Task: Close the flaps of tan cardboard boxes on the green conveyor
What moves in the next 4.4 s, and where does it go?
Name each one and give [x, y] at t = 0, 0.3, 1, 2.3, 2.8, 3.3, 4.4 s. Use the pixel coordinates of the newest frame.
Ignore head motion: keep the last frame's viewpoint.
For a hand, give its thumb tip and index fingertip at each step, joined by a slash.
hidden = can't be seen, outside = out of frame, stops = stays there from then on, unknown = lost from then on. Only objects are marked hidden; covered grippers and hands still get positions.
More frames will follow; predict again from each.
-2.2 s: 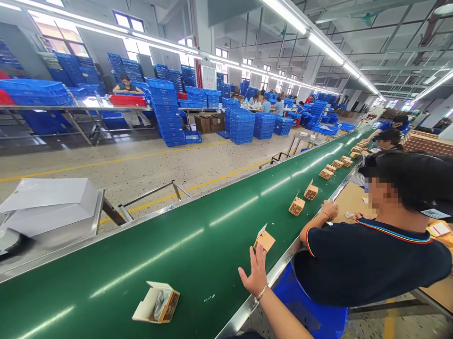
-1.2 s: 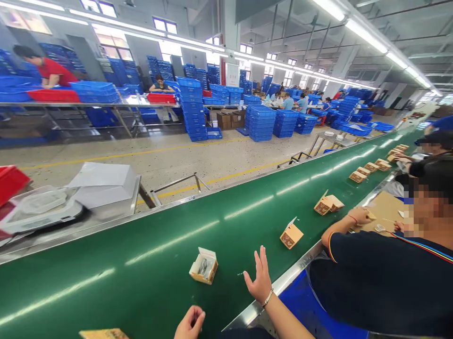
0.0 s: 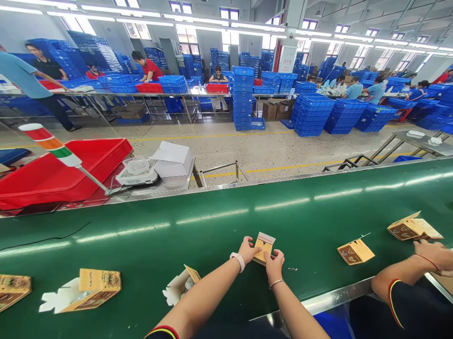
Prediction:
tan cardboard box: [263, 249] [269, 248] [319, 233] stops
tan cardboard box: [183, 285] [183, 285] [206, 267] [217, 267] stops
tan cardboard box: [86, 290] [86, 290] [86, 290] [157, 262] [188, 270] [208, 273] [228, 268]
left hand: [261, 249]/[253, 241] [262, 248]/[255, 242] [208, 276]/[211, 265] [165, 268]/[150, 255] [196, 281]/[186, 272] [204, 274]/[194, 264] [221, 311]/[207, 324]
right hand: [268, 251]/[273, 248] [273, 254]/[283, 249] [229, 295]/[222, 270] [242, 279]/[245, 269] [204, 296]/[197, 272] [214, 276]/[219, 274] [248, 291]/[254, 297]

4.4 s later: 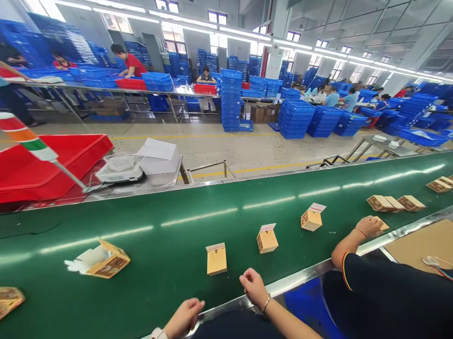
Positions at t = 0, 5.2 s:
left hand: [210, 297]/[197, 311] [198, 313]/[195, 322]
right hand: [236, 278]/[242, 283] [228, 235]/[241, 217]

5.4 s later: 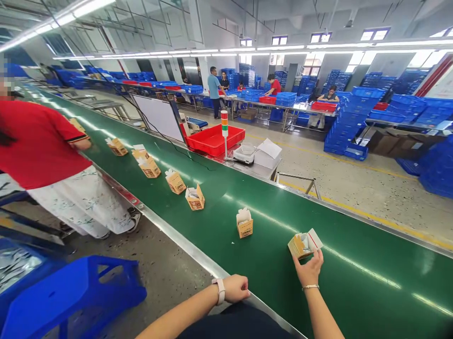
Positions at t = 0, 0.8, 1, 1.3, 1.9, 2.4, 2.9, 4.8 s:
tan cardboard box: [304, 245] [293, 274] [299, 285] [304, 288] [334, 277] stops
tan cardboard box: [244, 223] [244, 223] [244, 223] [244, 223] [244, 223] [272, 268] [278, 263] [319, 265]
tan cardboard box: [195, 197] [195, 197] [195, 197] [195, 197] [195, 197] [195, 197] [195, 197] [258, 234]
left hand: [245, 295]/[244, 297] [283, 294]/[284, 292] [285, 289]/[283, 280] [293, 299]/[290, 286] [275, 290]/[270, 281] [263, 286]/[264, 260] [265, 281]/[272, 276] [255, 243]/[250, 239]
right hand: [294, 253]/[311, 247] [288, 295]/[286, 282] [296, 293]/[301, 288] [303, 301]/[310, 302] [289, 303]/[295, 294] [271, 283]/[271, 261] [274, 289]/[273, 274] [259, 246]/[261, 247]

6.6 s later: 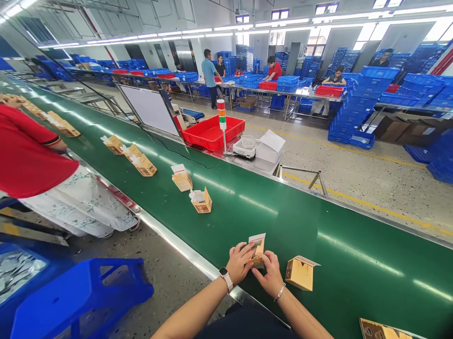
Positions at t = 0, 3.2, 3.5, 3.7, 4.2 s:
tan cardboard box: [256, 250] hidden hidden [334, 306] [334, 306]
tan cardboard box: [201, 201] [275, 238] [264, 245] [251, 253] [259, 259]
left hand: [251, 261]/[255, 250] [266, 248]/[271, 230] unknown

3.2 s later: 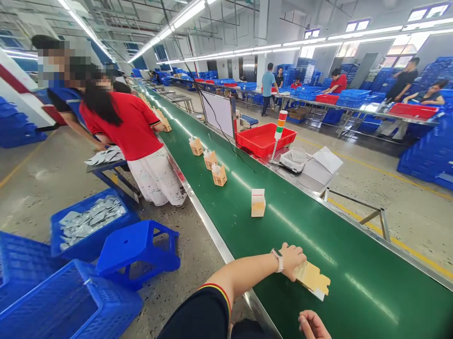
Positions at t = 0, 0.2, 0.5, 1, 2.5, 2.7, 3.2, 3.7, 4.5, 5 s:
tan cardboard box: [310, 277] [296, 280] [279, 283] [286, 293] hidden hidden hidden hidden hidden hidden
tan cardboard box: [258, 202] [258, 202] [258, 202] [258, 202] [258, 202] [286, 252] [270, 315] [287, 337] outside hidden

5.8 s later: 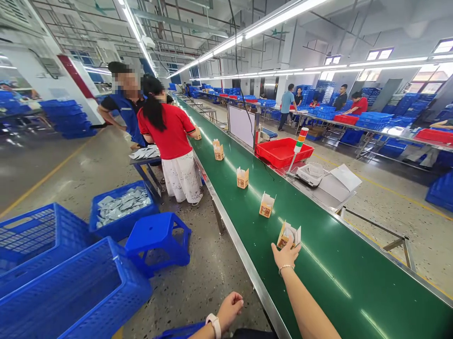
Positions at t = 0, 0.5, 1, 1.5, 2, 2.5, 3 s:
tan cardboard box: [288, 237] [286, 263] [295, 278] [304, 297] outside outside outside
tan cardboard box: [267, 205] [267, 205] [267, 205] [267, 205] [267, 205] [316, 244] [314, 262]
left hand: [243, 304]/[240, 304] [254, 283]/[254, 274] [286, 281]/[284, 282] [296, 291]/[289, 285] [277, 244]/[269, 226] [286, 262]/[282, 246] [284, 281]/[288, 284]
right hand: [273, 240]/[288, 238] [283, 275]/[289, 267] [289, 284]/[287, 282] [293, 303]/[302, 295] outside [284, 331]/[284, 303] [283, 293]/[286, 276]

